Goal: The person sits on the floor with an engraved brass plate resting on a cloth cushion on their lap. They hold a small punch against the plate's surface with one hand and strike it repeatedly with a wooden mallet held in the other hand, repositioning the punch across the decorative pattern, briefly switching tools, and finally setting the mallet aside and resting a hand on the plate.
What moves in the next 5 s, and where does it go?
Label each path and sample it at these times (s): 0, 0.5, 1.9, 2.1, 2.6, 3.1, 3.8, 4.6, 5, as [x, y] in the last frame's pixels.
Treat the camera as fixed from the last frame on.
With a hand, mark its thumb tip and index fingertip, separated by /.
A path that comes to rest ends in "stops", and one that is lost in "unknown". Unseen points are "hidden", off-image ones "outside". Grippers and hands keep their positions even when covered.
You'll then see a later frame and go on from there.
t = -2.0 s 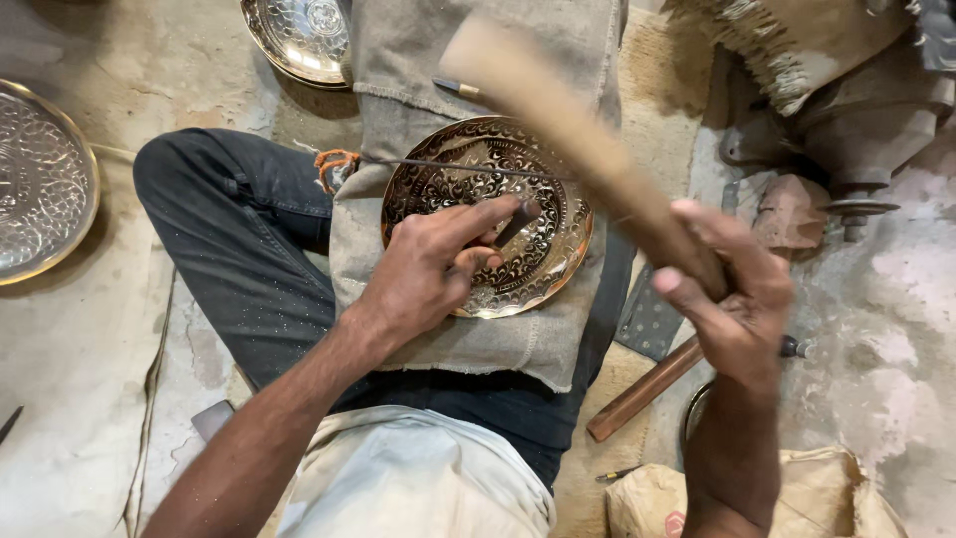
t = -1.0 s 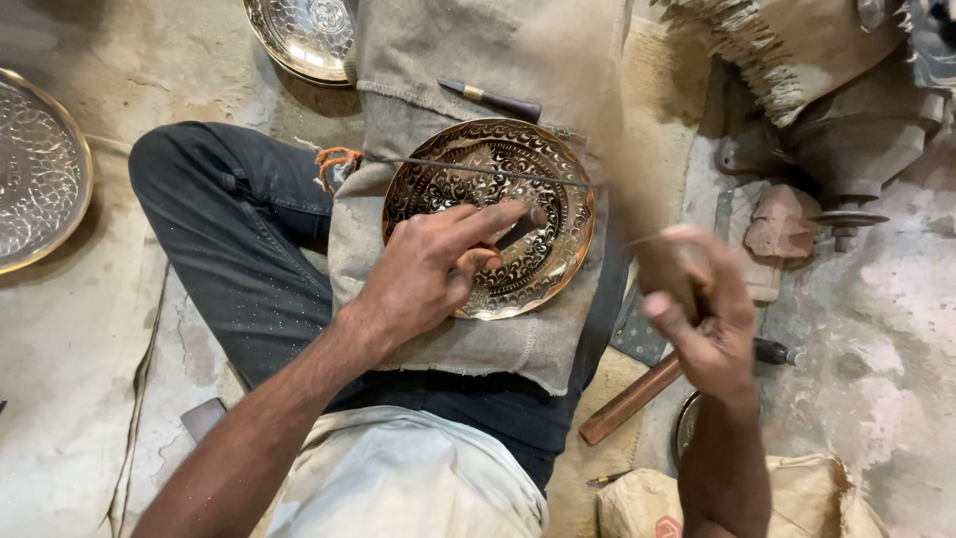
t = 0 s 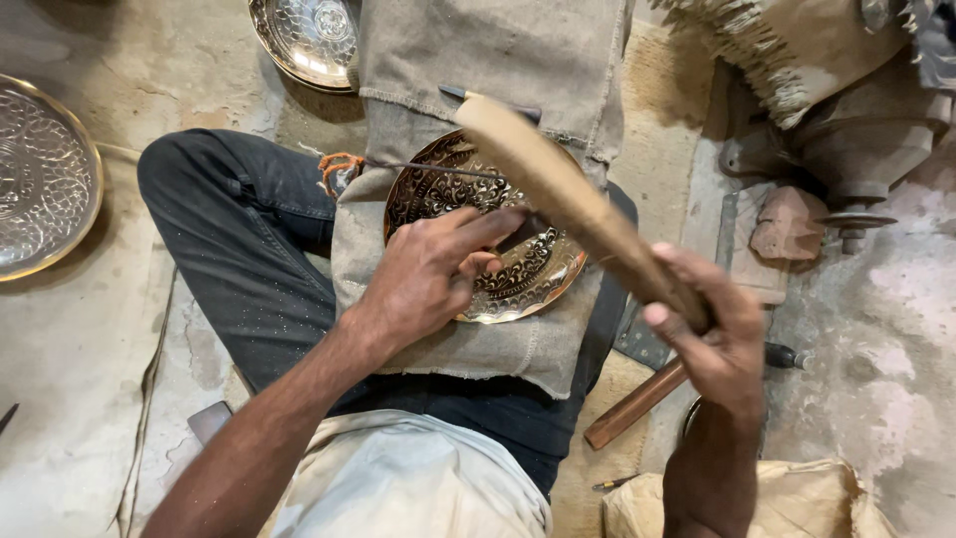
wooden mallet stick: [583, 209] [595, 192] [583, 162] [579, 179] [571, 182] [574, 187] [570, 197] [646, 162] [692, 122]
dark metal punch: [518, 235] [520, 232] [511, 213] [511, 214] [512, 216] [515, 216] [513, 220] [530, 204] [536, 200]
left hand: [485, 257]/[526, 210] [476, 255]/[525, 205] [473, 238]/[509, 184] [474, 236]/[512, 186] [474, 236]/[514, 189] [479, 234]/[515, 190] [471, 236]/[526, 180] [505, 222]/[542, 170] [500, 217]/[547, 164]
right hand: [648, 309]/[660, 253] [647, 305]/[664, 247] [653, 275]/[682, 214] [643, 277]/[668, 211] [643, 285]/[658, 217] [639, 286]/[656, 221] [658, 289]/[678, 226] [674, 302]/[725, 237] [675, 263]/[725, 191]

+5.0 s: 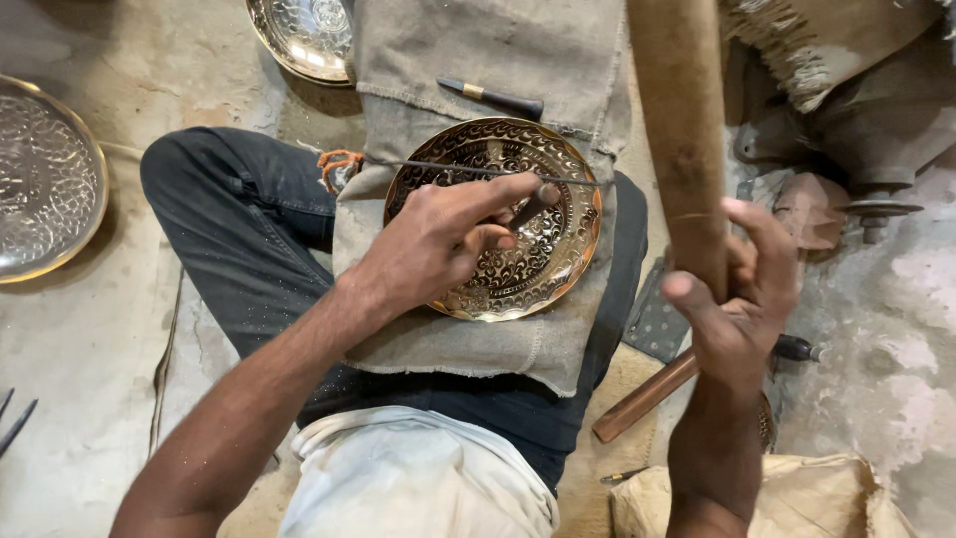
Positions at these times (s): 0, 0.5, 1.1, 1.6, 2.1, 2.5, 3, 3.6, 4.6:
wooden mallet stick: [683, 134] [583, 182] [694, 131] [681, 134] [597, 194] [620, 133] [595, 137] [550, 159] [530, 184]
dark metal punch: [527, 211] [526, 214] [534, 209] [537, 211] [530, 221] [448, 190] [487, 211] [481, 203] [488, 217]
left hand: [493, 227]/[538, 176] [505, 230]/[543, 179] [510, 230]/[547, 177] [513, 229]/[553, 180] [495, 227]/[548, 185] [470, 230]/[465, 179] [485, 229]/[496, 183] [490, 227]/[491, 185] [481, 226]/[496, 177]
right hand: [665, 276]/[716, 205] [659, 280]/[696, 223] [674, 271]/[729, 214] [667, 291]/[712, 231] [633, 311]/[675, 255] [573, 242]/[621, 210] [626, 265]/[677, 204] [634, 268]/[642, 172] [667, 268]/[678, 197]

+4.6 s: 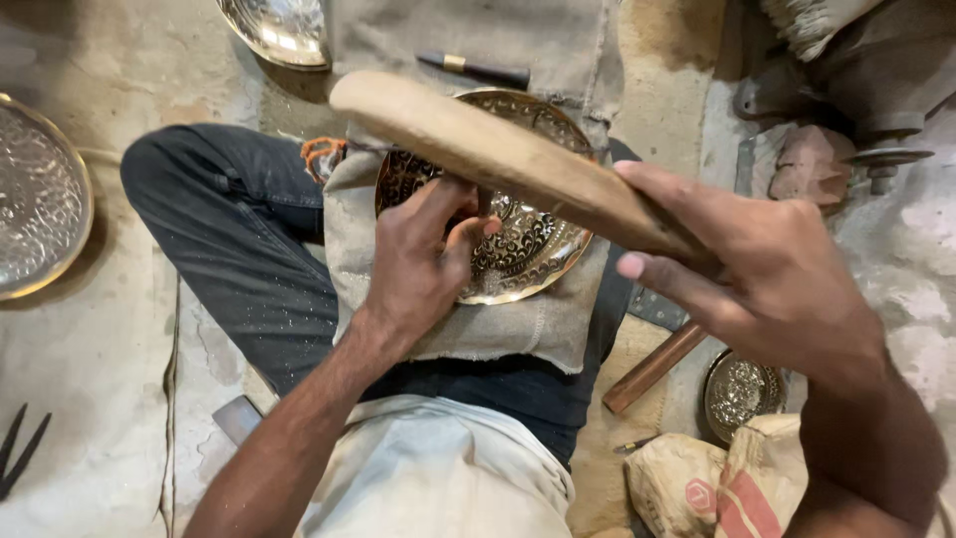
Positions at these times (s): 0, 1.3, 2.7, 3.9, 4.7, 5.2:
wooden mallet stick: [523, 167] [603, 139] [541, 178] [560, 193] [570, 88] [525, 115]
left hand: [476, 213]/[487, 161] [479, 222]/[497, 183] [470, 232]/[505, 175] [472, 234]/[506, 193] [475, 224]/[479, 160] [470, 222]/[478, 170]
right hand: [670, 244]/[679, 170] [651, 224]/[687, 129] [649, 273]/[655, 198] [648, 301]/[666, 233] [654, 197]/[670, 102] [625, 210]/[624, 138]

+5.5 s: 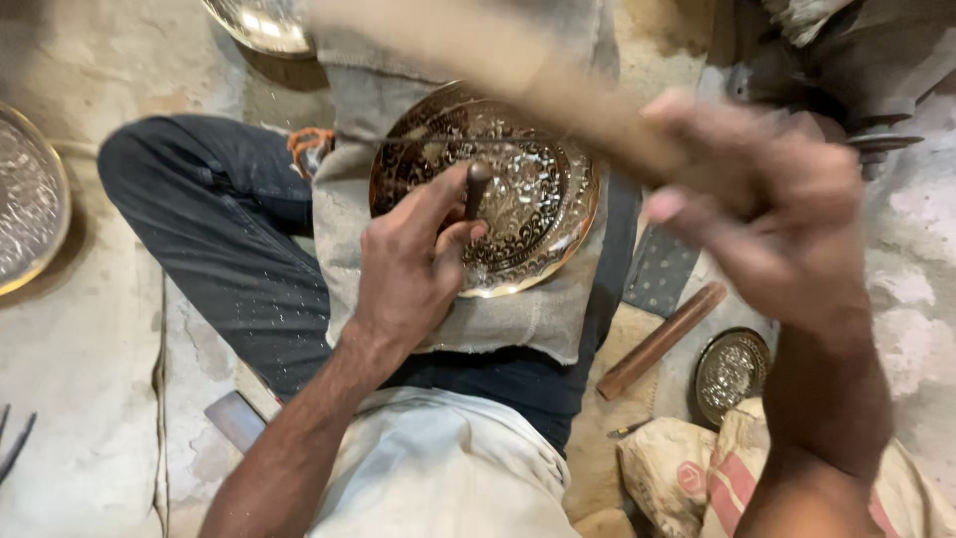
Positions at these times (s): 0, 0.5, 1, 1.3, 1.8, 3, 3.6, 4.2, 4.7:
wooden mallet stick: [538, 87] [515, 133] [510, 147] [537, 137] [525, 161] [602, 90] [505, 124] [546, 111] [552, 114]
left hand: [465, 223]/[473, 164] [465, 219]/[479, 167] [469, 224]/[476, 188] [467, 223]/[482, 167] [471, 226]/[483, 187] [457, 232]/[470, 167] [458, 231]/[468, 191] [449, 219]/[459, 160] [451, 223]/[459, 164]
right hand: [628, 201]/[638, 120] [629, 226]/[629, 160] [619, 246]/[622, 168] [636, 233]/[629, 165] [623, 254]/[620, 186] [644, 216]/[638, 156] [631, 254]/[620, 187] [635, 202]/[648, 109] [626, 210]/[642, 118]

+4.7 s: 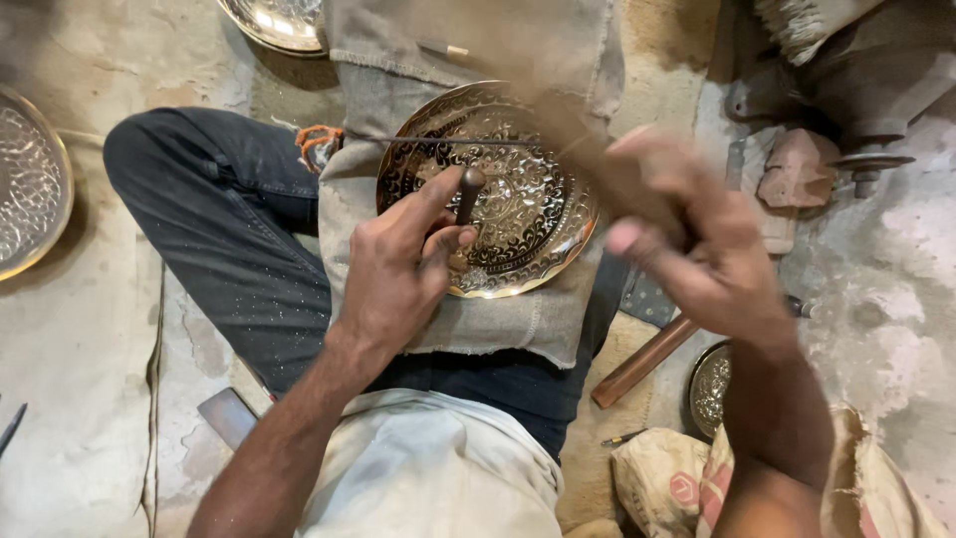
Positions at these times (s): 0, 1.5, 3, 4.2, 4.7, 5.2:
wooden mallet stick: [560, 127] [569, 143] [630, 129] [693, 167] [718, 162] [754, 151]
dark metal punch: [468, 197] [520, 210] [523, 217] [531, 219] stops
left hand: [457, 227]/[467, 171] [509, 248]/[517, 175] [510, 250]/[526, 189] [506, 249]/[534, 192] stops
right hand: [628, 220]/[645, 134] [656, 265]/[692, 204] [668, 262]/[698, 191] [683, 274]/[714, 208] [688, 273]/[725, 211] [694, 279]/[734, 216]

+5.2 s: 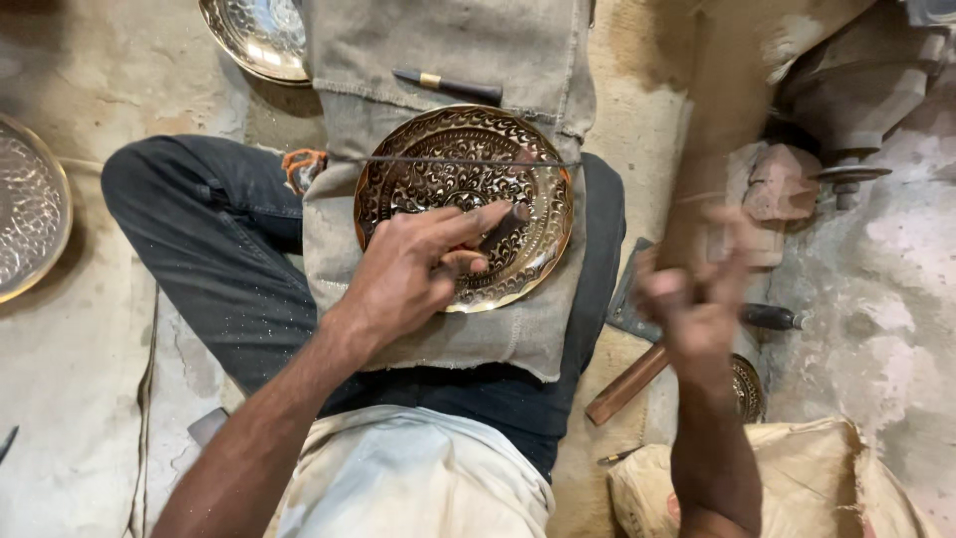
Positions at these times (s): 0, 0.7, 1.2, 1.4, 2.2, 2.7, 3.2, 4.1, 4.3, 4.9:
wooden mallet stick: [710, 157] [597, 167] [595, 185] [570, 222] [804, 147] [707, 147] [631, 222] [734, 236] [761, 294] [641, 160]
dark metal punch: [502, 229] [499, 231] [501, 237] [493, 231] [517, 227] [518, 229] [509, 241] [32, 106] [22, 95] [301, 123]
left hand: [474, 256]/[506, 205] [476, 259]/[497, 223] [476, 262]/[507, 212] [461, 260]/[495, 214] [499, 253]/[524, 194] [498, 252]/[527, 201] [500, 252]/[535, 210] [73, 141]/[27, 102] [75, 123]/[26, 86] [324, 169]/[307, 105]
right hand: [660, 285]/[696, 221] [642, 287]/[666, 231] [625, 313]/[651, 259] [616, 329]/[645, 271] [649, 225]/[681, 191] [668, 220]/[679, 188] [682, 233]/[677, 204] [611, 255]/[648, 207] [631, 255]/[644, 239] [567, 264]/[589, 238]

